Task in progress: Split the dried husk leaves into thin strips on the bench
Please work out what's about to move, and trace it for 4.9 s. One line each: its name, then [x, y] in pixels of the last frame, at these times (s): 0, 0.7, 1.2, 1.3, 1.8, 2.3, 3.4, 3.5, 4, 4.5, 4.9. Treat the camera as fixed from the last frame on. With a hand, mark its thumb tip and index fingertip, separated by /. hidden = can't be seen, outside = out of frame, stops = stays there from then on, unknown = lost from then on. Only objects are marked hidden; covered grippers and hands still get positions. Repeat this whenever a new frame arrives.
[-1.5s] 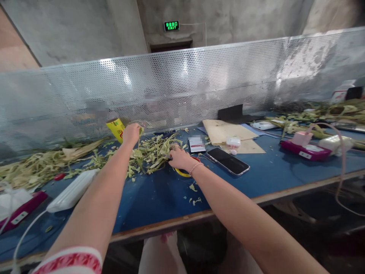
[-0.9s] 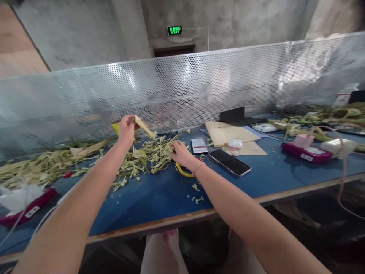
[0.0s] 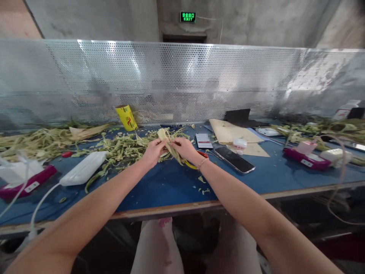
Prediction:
pale dried corn husk leaf: [169, 146] [161, 139] [161, 144] [164, 144] [169, 145] [169, 146] [172, 146] [172, 146] [170, 147] [174, 146] [174, 146]
left hand: [168, 138]/[169, 142] [155, 134]/[156, 136] [157, 136]/[157, 137] [162, 138]/[161, 139] [170, 143]/[165, 138] [172, 143]/[168, 142] [171, 144]/[168, 142] [169, 142]/[164, 141] [167, 140]/[165, 143] [167, 140]/[164, 143] [169, 139]/[167, 141]
right hand: [170, 143]/[175, 149] [191, 127]/[190, 132] [178, 136]/[179, 137] [171, 142]/[171, 143] [171, 144]/[171, 143] [168, 142]/[174, 144] [174, 141]/[171, 143] [175, 141]/[171, 144] [175, 142]/[173, 146] [177, 140]/[176, 143] [176, 141]/[173, 140]

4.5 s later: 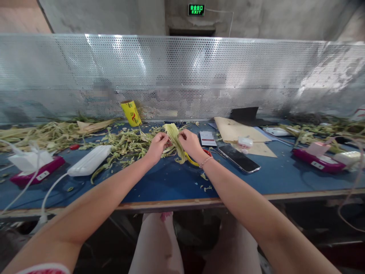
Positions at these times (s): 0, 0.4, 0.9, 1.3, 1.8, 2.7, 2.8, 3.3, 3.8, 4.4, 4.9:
pale dried corn husk leaf: [176, 142] [176, 142] [177, 145] [176, 145] [175, 146] [179, 146] [178, 146] [175, 148] [174, 147] [178, 140] [204, 130]
left hand: [170, 136]/[166, 139] [172, 135]/[169, 137] [173, 136]/[169, 139] [175, 138]/[172, 141] [160, 129]/[162, 134] [151, 131]/[152, 134] [156, 133]/[154, 130] [173, 139]/[173, 144] [167, 138]/[162, 145] [146, 132]/[145, 135] [133, 132]/[133, 133]
right hand: [180, 136]/[178, 139] [179, 138]/[176, 137] [174, 140]/[173, 140] [175, 141]/[175, 143] [175, 144]/[175, 147] [179, 141]/[181, 143] [178, 140]/[181, 143] [175, 141]/[174, 145] [176, 141]/[177, 144] [185, 136]/[187, 139] [204, 126]/[206, 130]

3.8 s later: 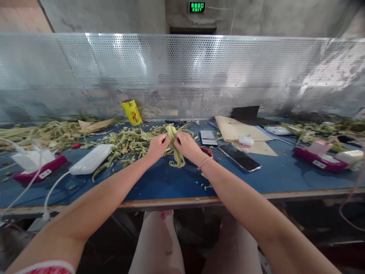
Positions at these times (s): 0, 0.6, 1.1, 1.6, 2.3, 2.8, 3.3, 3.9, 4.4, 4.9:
pale dried corn husk leaf: [175, 145] [179, 139] [205, 129] [193, 132] [175, 137] [171, 138] [180, 134] [177, 140] [178, 142] [179, 134]
left hand: [168, 137]/[163, 144] [147, 131]/[146, 134] [134, 131]/[134, 131] [146, 129]/[142, 126] [173, 136]/[172, 133] [168, 135]/[165, 138] [164, 141]/[160, 132] [163, 134]/[166, 137] [183, 154]/[188, 157] [169, 136]/[172, 140]
right hand: [177, 140]/[177, 143] [185, 135]/[187, 138] [205, 125]/[207, 129] unknown

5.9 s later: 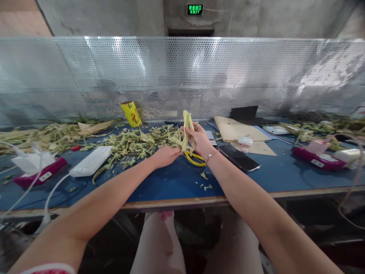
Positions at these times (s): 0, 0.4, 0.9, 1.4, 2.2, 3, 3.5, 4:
pale dried corn husk leaf: [187, 129] [209, 123] [181, 138] [173, 145] [183, 156] [180, 147] [182, 142] [173, 151]
left hand: [181, 153]/[179, 156] [171, 141]/[168, 148] [168, 134]/[166, 131] [170, 137]/[170, 137] [174, 142]/[179, 136] [167, 140]/[171, 140] unknown
right hand: [186, 127]/[191, 124] [205, 120]/[211, 120] [178, 133]/[180, 132] [180, 130]/[179, 136] [172, 138]/[174, 140] [183, 132]/[184, 134] [186, 126]/[189, 128] [172, 136]/[176, 137]

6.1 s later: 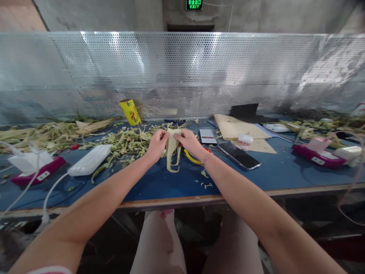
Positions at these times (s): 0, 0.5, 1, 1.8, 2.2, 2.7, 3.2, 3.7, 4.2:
pale dried corn husk leaf: [172, 146] [171, 143] [176, 148] [179, 152] [182, 156] [182, 157] [179, 157] [178, 153] [177, 155]
left hand: [171, 133]/[168, 137] [166, 129]/[166, 134] [174, 132]/[170, 138] [171, 135]/[170, 140] [171, 139]/[171, 143] [171, 141]/[171, 145] [170, 142]/[171, 144] [174, 139]/[170, 143] [173, 137]/[171, 142]

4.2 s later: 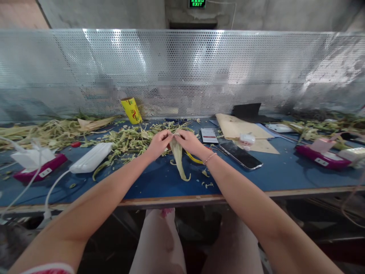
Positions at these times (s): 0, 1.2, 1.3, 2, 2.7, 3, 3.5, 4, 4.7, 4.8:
pale dried corn husk leaf: [177, 154] [179, 148] [179, 148] [176, 159] [176, 158] [175, 159] [176, 160] [174, 152] [174, 148] [174, 147]
left hand: [174, 136]/[172, 140] [170, 136]/[169, 139] [171, 136]/[170, 139] [174, 142]/[174, 145] [172, 140]/[175, 142] [174, 141]/[174, 146] [174, 143]/[172, 148] [173, 136]/[173, 134] [177, 138]/[174, 136] [177, 138]/[173, 137]

